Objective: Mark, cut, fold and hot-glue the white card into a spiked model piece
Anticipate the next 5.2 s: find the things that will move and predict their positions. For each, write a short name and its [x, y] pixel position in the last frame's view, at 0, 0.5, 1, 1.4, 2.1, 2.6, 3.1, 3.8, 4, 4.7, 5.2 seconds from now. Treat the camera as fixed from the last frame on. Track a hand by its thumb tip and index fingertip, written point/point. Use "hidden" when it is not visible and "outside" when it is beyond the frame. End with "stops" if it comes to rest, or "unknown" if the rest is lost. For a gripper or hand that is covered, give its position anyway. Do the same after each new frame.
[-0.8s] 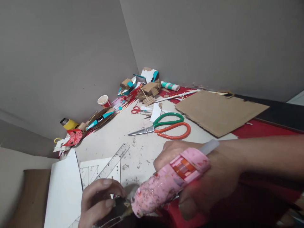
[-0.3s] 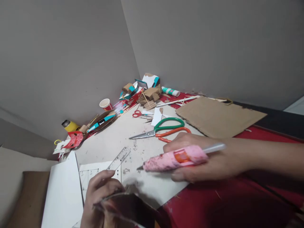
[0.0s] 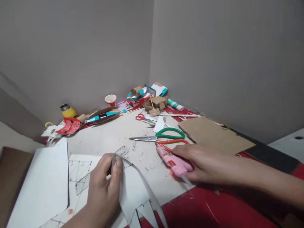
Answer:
pink hot glue gun: [175, 163] [174, 191] stops
folded white card piece with spikes: [135, 193] [134, 198] [139, 202] [138, 200] [136, 199] [140, 195] [138, 200] [140, 198] [140, 198] [142, 199] [140, 192]
left hand: [119, 162]/[120, 172] [123, 163]/[120, 174] [126, 164]/[124, 175] [126, 164]/[124, 174] [127, 159]/[126, 174] [127, 156]/[125, 173] [122, 159]/[120, 167] [122, 160]/[125, 163] [119, 161]/[124, 165] [128, 159]/[133, 163] [125, 156]/[133, 163]
right hand: [179, 171]/[179, 165] [136, 170]/[140, 171] [137, 169]/[144, 176] [136, 169]/[143, 174] [135, 169]/[144, 173] [135, 168]/[143, 175] [137, 172]/[140, 180] [132, 163]/[136, 168] [132, 164]/[135, 170] [132, 165]/[124, 163] [134, 153]/[134, 153]

